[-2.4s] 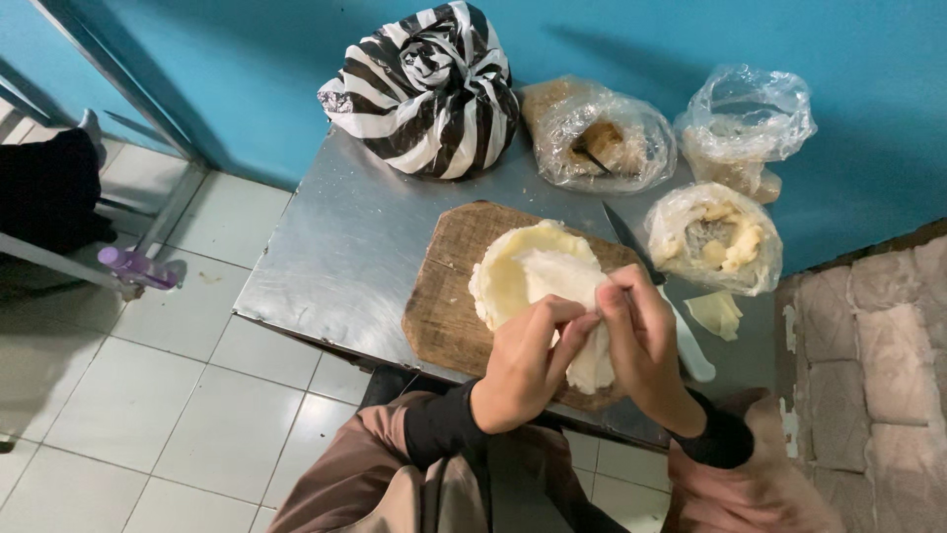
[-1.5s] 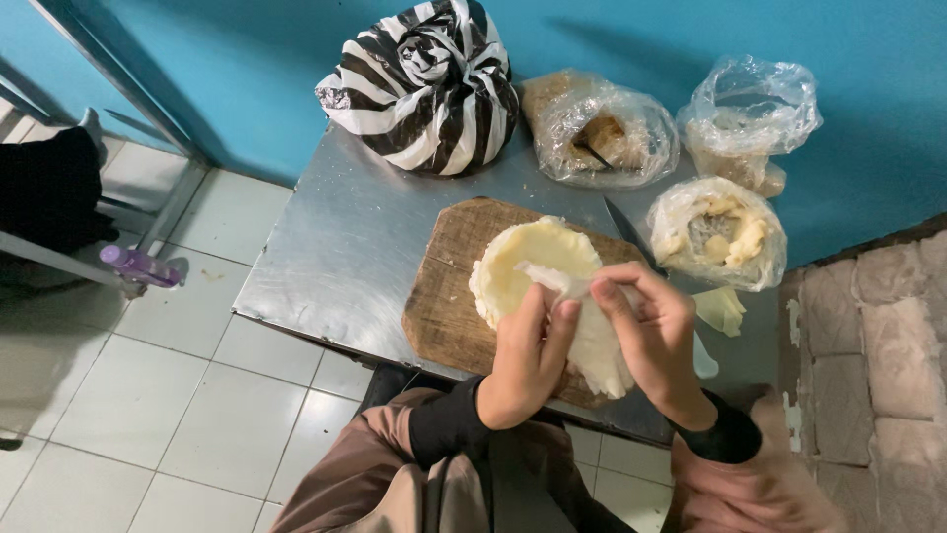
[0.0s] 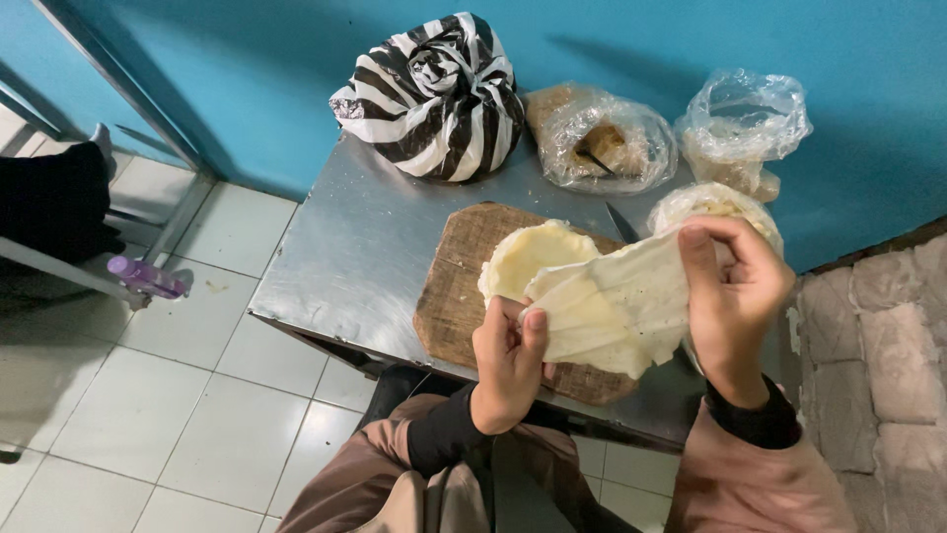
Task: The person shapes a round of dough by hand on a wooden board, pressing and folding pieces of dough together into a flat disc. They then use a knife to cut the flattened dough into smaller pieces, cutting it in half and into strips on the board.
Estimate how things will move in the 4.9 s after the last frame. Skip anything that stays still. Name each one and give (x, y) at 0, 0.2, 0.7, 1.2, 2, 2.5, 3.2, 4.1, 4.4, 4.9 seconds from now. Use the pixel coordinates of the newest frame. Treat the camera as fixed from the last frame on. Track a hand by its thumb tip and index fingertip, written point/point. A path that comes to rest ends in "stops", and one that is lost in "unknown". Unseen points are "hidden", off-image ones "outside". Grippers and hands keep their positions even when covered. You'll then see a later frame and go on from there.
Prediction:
thin round pale yellow dough sheet: (586, 323) (584, 328) (577, 335) (570, 324) (511, 309) (530, 335) (471, 297) (418, 358) (453, 355) (513, 335)
thin round whitish dough sheet: (636, 293) (635, 295) (641, 293) (613, 297) (589, 308) (681, 319) (773, 275) (535, 272) (543, 271) (589, 243)
left hand: (540, 314)/(530, 331) (526, 318)/(520, 334) (515, 321)/(507, 339) (513, 298)/(515, 316) (454, 297)/(480, 273) (465, 290)/(476, 306) (419, 281)/(431, 295) (401, 303)/(402, 323) (449, 296)/(441, 320) (500, 257)/(509, 287)
right hand: (688, 231)/(684, 228) (692, 224)/(689, 227) (706, 208)/(708, 219) (676, 219)/(684, 226) (657, 242)/(665, 245) (744, 255)/(757, 249) (842, 226)/(849, 221) (557, 232)/(568, 227) (560, 249)/(577, 230) (557, 286)/(523, 275)

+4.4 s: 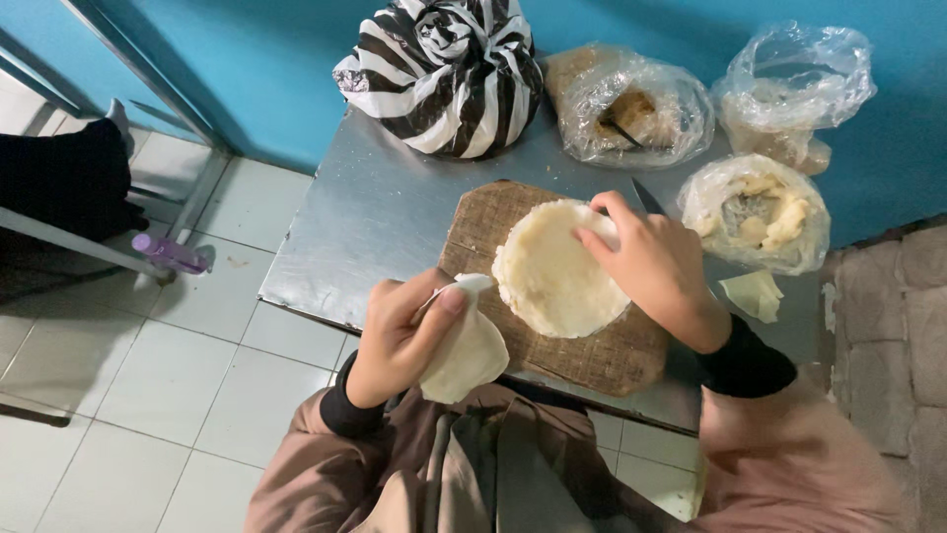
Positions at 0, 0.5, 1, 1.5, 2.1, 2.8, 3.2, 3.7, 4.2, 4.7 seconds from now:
thin round pale yellow dough sheet: (465, 348) (527, 325) (565, 298) (565, 274) (564, 272) (556, 260) (576, 266) stops
thin round whitish dough sheet: (559, 268) (613, 248) (613, 248) hidden hidden hidden hidden hidden hidden hidden
kitchen knife with white handle: (654, 207) (654, 207) (654, 207) (654, 207) (654, 207) (654, 207) (654, 207) (721, 262) (665, 275) (664, 274)
left hand: (458, 291)/(451, 314) (513, 247)/(523, 278) (538, 248)/(519, 259) (542, 237)/(525, 214) (535, 233)/(517, 205) (568, 343)/(566, 289) (557, 351)/(572, 297) (564, 285)/(582, 203) (554, 285)/(558, 157) (584, 290)/(638, 192)
right hand: (580, 233)/(600, 212) (575, 276)/(539, 262) (618, 255)/(614, 250) (598, 238)/(609, 228) (606, 232)/(613, 226) (589, 274)/(580, 253) (710, 287)/(731, 266) (738, 314)/(746, 301) (688, 318)/(669, 268) (689, 304)/(670, 261)

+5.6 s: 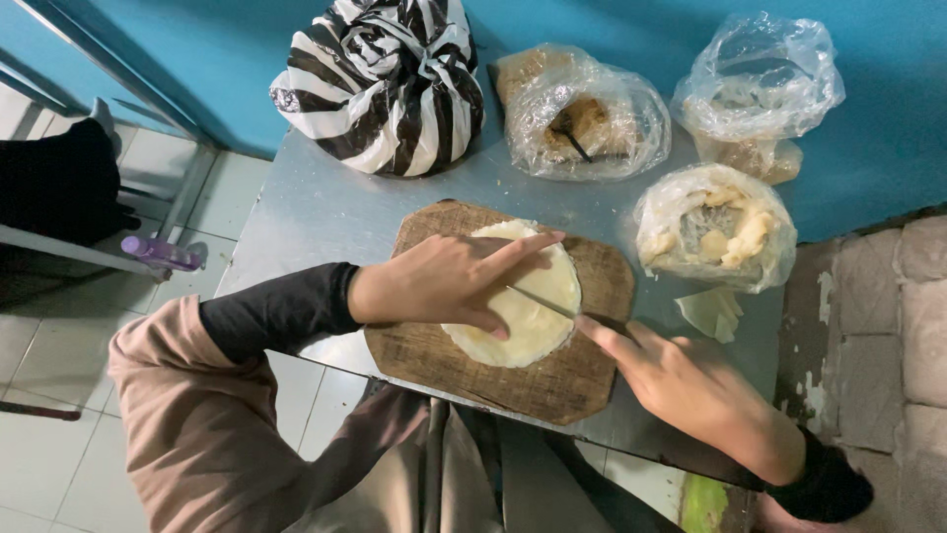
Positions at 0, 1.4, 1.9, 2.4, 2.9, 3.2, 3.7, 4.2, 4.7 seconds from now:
kitchen knife with white handle: (584, 321) (607, 298) (603, 314) (625, 326) (647, 346) (620, 316) (637, 329) (645, 333) (647, 339)
left hand: (506, 350)/(555, 235) (465, 302)/(515, 188) (519, 322)/(545, 264) (523, 324)/(548, 267) (532, 315)/(546, 265) stops
right hand: (631, 363)/(581, 310) (620, 333)/(557, 278) (637, 351)/(576, 290) (700, 384)/(641, 321) (669, 382)/(619, 337) (654, 350)/(590, 304) (681, 358)/(585, 313) (717, 371)/(623, 321) (678, 367)/(606, 311)

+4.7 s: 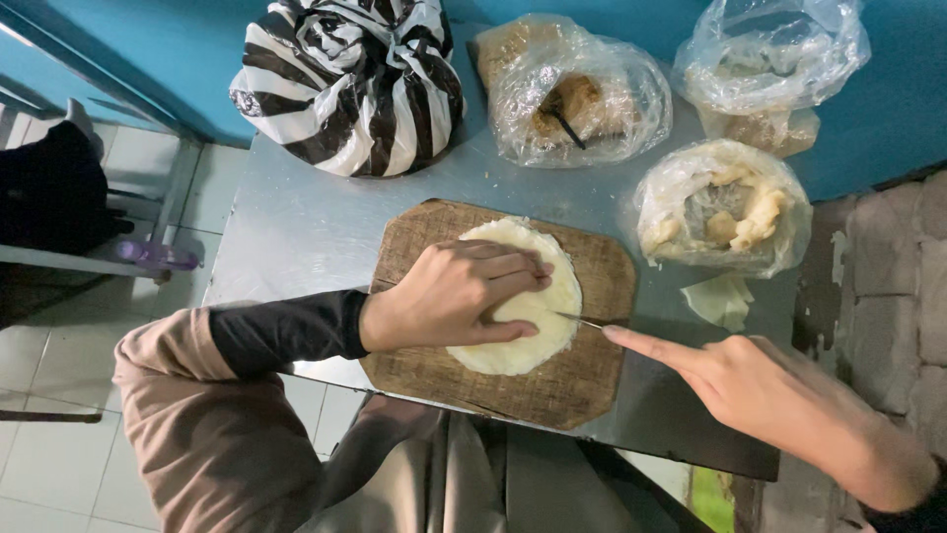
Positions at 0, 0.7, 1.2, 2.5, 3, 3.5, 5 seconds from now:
kitchen knife with white handle: (658, 342) (652, 346) (653, 362) (641, 348) (634, 334) (627, 331) (622, 344)
left hand: (531, 332)/(540, 276) (530, 335)/(540, 280) (528, 343)/(547, 296) (529, 355)/(549, 300) (538, 348)/(551, 299) (537, 336)/(547, 291) (536, 340)/(549, 293)
right hand: (693, 369)/(613, 312) (717, 378)/(630, 327) (719, 401)/(627, 344) (695, 372)/(606, 324) (687, 358)/(599, 310) (691, 325)/(589, 321) (686, 342)/(581, 323)

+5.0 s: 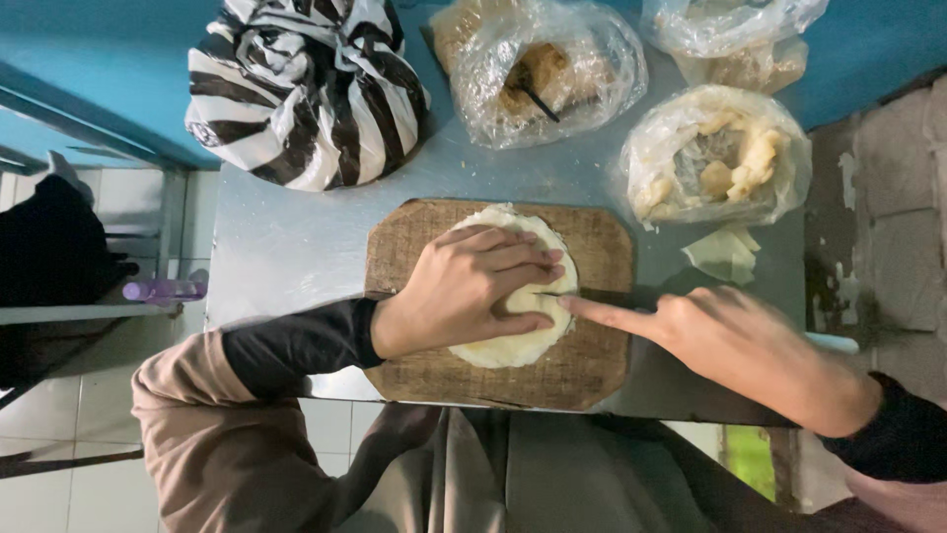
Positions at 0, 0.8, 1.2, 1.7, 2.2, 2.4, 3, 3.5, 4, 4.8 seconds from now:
kitchen knife with white handle: (636, 312) (635, 304) (648, 312) (664, 319) (640, 331) (606, 307) (576, 301) (584, 303) (595, 313) (606, 304)
left hand: (546, 323)/(552, 273) (546, 325)/(552, 269) (548, 322)/(554, 269) (549, 322)/(552, 269) (528, 346)/(541, 264) (503, 337)/(509, 275) (502, 342)/(505, 279) (502, 337)/(507, 276) (500, 339)/(506, 281) (462, 331)/(476, 212)
right hand: (704, 301)/(590, 298) (701, 288)/(578, 290) (723, 311)/(607, 296) (747, 326)/(627, 310) (703, 332)/(592, 325) (693, 299)/(551, 301) (643, 289)/(524, 294) (650, 301)/(520, 292) (661, 310)/(526, 293) (663, 316)/(543, 297)

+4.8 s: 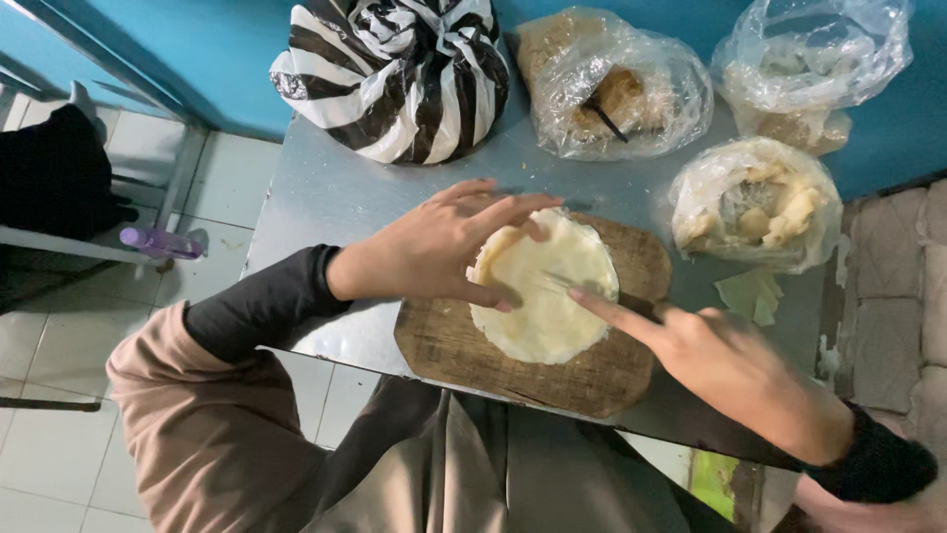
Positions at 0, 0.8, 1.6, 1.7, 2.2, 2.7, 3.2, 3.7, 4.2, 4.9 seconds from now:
kitchen knife with white handle: (645, 309) (588, 293) (611, 304) (628, 312) (616, 315) (566, 286) (557, 287) (568, 289) (567, 292) (552, 284)
left hand: (510, 309)/(555, 194) (521, 319)/(576, 197) (519, 319)/(577, 197) (519, 313)/(577, 198) (512, 318)/(571, 194) (509, 329)/(577, 220) (506, 330)/(574, 217) (507, 331)/(575, 211) (502, 329)/(570, 210) (502, 339)/(568, 212)
right hand: (697, 329)/(586, 293) (625, 297)/(524, 254) (665, 329)/(562, 276) (698, 347)/(594, 295) (681, 324)/(561, 285) (597, 294)/(505, 259) (595, 295)/(503, 257) (597, 307)/(506, 265) (609, 312)/(524, 267) (575, 302)/(503, 260)

